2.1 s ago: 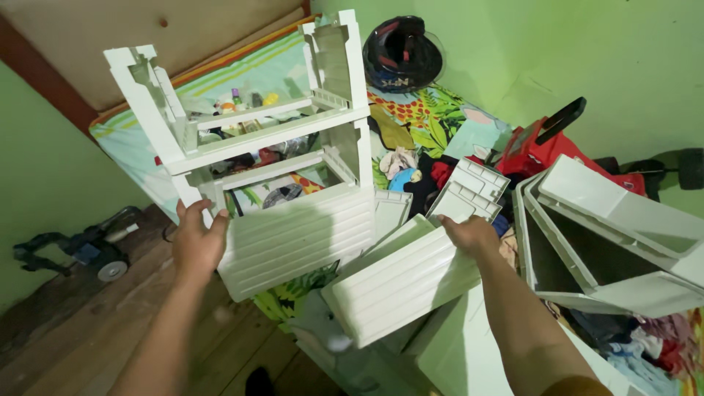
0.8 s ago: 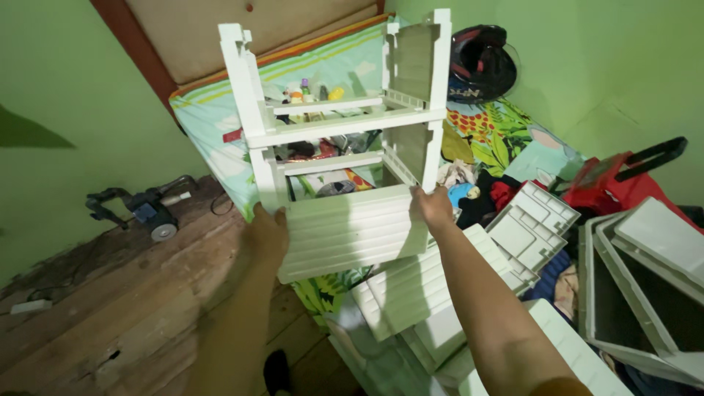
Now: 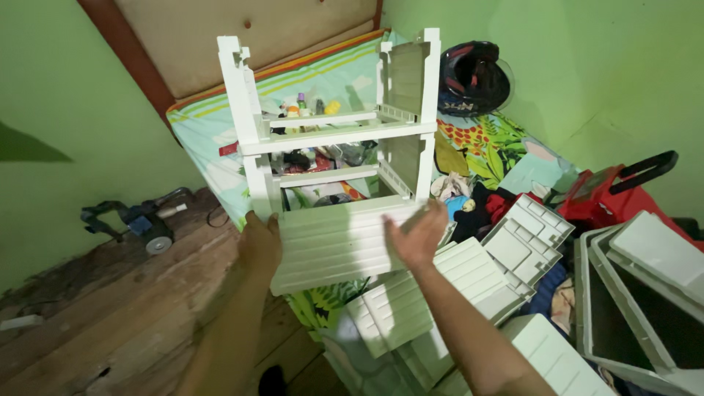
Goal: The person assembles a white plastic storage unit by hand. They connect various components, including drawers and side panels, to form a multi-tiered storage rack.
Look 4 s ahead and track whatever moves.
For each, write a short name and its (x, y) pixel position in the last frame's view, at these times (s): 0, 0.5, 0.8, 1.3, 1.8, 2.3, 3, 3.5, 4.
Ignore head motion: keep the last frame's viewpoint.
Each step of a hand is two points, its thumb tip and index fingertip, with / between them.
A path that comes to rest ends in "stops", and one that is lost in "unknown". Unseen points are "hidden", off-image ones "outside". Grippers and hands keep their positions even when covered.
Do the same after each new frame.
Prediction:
white plastic rack tier frame: (332, 107) (342, 110) (342, 111) (339, 108) (334, 98) (327, 75) (331, 77) (327, 76) (317, 69)
white plastic rack tier frame: (339, 176) (347, 180) (344, 179) (346, 178) (340, 166) (334, 149) (337, 147) (331, 144) (325, 143)
white ribbed plastic panel: (347, 245) (344, 246) (341, 246) (351, 244) (345, 235) (342, 223) (346, 221) (338, 217) (330, 217)
left hand: (276, 215)/(257, 216) (277, 216)/(263, 220) (272, 218)/(263, 222) (282, 228)/(268, 234) (283, 212)/(261, 223) (293, 226)/(265, 190) (302, 247)/(257, 195) (293, 236)/(259, 226) (287, 241)/(247, 222)
right hand: (386, 218)/(425, 200) (360, 255)/(376, 210) (359, 248)/(376, 213) (403, 215)/(428, 216) (398, 199)/(429, 215) (384, 214)/(423, 193) (388, 226)/(426, 218) (391, 228)/(420, 222) (390, 232)/(419, 202)

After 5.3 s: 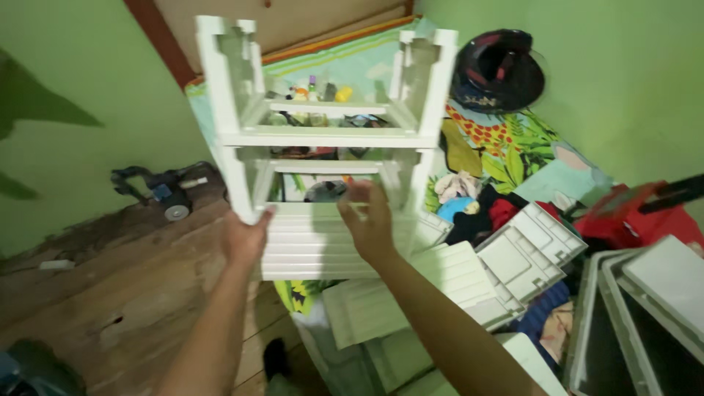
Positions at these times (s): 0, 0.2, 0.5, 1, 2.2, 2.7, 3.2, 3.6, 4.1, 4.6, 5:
white plastic rack tier frame: (327, 105) (337, 108) (345, 99) (340, 113) (359, 87) (341, 99) (335, 99) (318, 99) (314, 105) (328, 94) (340, 72)
white plastic rack tier frame: (327, 181) (338, 187) (340, 186) (336, 191) (349, 177) (335, 179) (332, 177) (320, 177) (320, 186) (331, 189) (341, 171)
white ribbed plastic panel: (333, 242) (340, 247) (341, 256) (343, 256) (349, 252) (331, 259) (334, 260) (323, 270) (257, 319) stops
left hand: (272, 212)/(252, 216) (285, 234)/(256, 219) (285, 244)/(254, 221) (283, 238)/(252, 204) (287, 228)/(251, 196) (275, 225)/(261, 195) (279, 227)/(263, 200) (260, 197)/(243, 194) (255, 209)/(235, 199) (258, 203)/(250, 192) (260, 197)/(252, 183)
right hand: (341, 205)/(354, 189) (352, 169)/(324, 170) (335, 116)/(326, 121) (327, 163)/(328, 161) (299, 223)/(308, 190) (350, 243)/(367, 214) (392, 220)/(418, 212) (394, 219)/(401, 206) (385, 220)/(407, 199) (422, 200)/(429, 188) (436, 186)/(439, 187)

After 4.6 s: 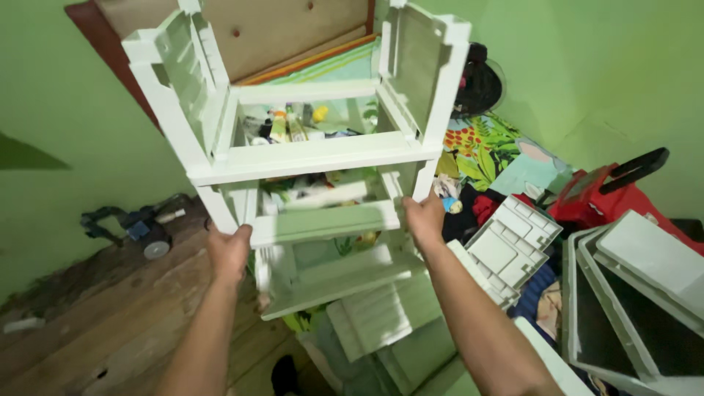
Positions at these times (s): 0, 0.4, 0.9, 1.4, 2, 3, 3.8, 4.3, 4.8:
white plastic rack tier frame: (306, 108) (316, 87) (434, 93) (473, 134) (468, 183) (472, 192) (578, 155) (669, 135) (591, 128)
white plastic rack tier frame: (319, 200) (327, 182) (405, 183) (438, 213) (422, 226) (413, 232) (461, 202) (503, 200) (466, 205)
white plastic rack tier frame: (324, 255) (324, 255) (324, 255) (324, 255) (324, 255) (324, 255) (299, 233) (304, 210) (266, 220)
left hand: (245, 224)/(235, 214) (248, 218)/(238, 205) (319, 202)/(305, 173) (356, 222)/(338, 188) (358, 245)/(340, 209) (255, 281)/(259, 248) (287, 277)/(288, 264) (318, 270)/(323, 255) (327, 264)/(319, 253)
right hand: (408, 200)/(413, 188) (420, 186)/(422, 187) (480, 207)/(483, 200) (501, 241)/(502, 231) (488, 254)/(487, 258) (450, 231)/(428, 228) (531, 211)/(527, 206) (617, 214)/(608, 202) (570, 210)/(563, 199)

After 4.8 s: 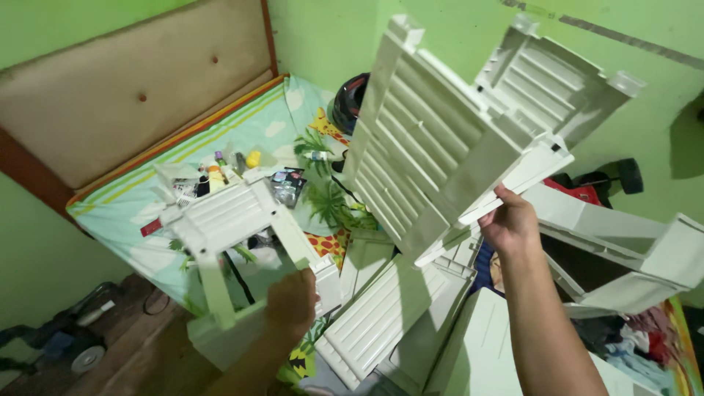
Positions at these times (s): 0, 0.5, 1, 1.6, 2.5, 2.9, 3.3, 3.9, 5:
white plastic rack tier frame: (495, 121) (442, 112) (423, 122) (394, 132) (383, 139) (353, 60) (327, 71) (258, 137) (291, 180)
white plastic rack tier frame: (424, 204) (389, 215) (390, 226) (380, 241) (363, 254) (363, 246) (388, 227) (368, 181) (369, 198)
white plastic rack tier frame: (251, 270) (266, 288) (277, 293) stops
left hand: (318, 294)/(309, 286) (348, 286)/(339, 265) (302, 200)/(289, 186) (325, 180)/(316, 169) (334, 137)/(317, 169) (285, 59)/(292, 89) (281, 72)/(279, 101) (256, 153)/(254, 162) (376, 248)/(358, 210)
right hand: (500, 184)/(493, 178) (486, 169)/(474, 170) (476, 174)/(463, 172) (458, 154)/(435, 155) (436, 212)/(422, 231) (438, 212)/(435, 231) (474, 219)/(469, 230) (417, 194)/(420, 204) (434, 253)/(467, 227)

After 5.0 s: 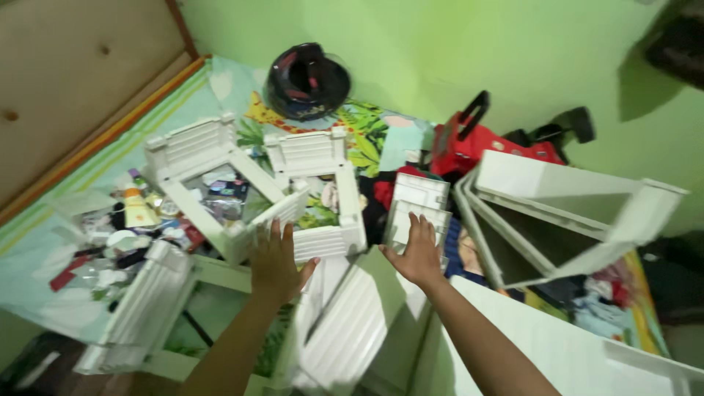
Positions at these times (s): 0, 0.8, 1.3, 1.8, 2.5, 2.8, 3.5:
left hand: (316, 260)/(288, 222) (357, 329)/(323, 258) outside/(118, 385) outside outside outside outside
right hand: (382, 251)/(414, 215) (404, 320)/(439, 271) outside/(322, 335) outside/(276, 374) outside outside outside

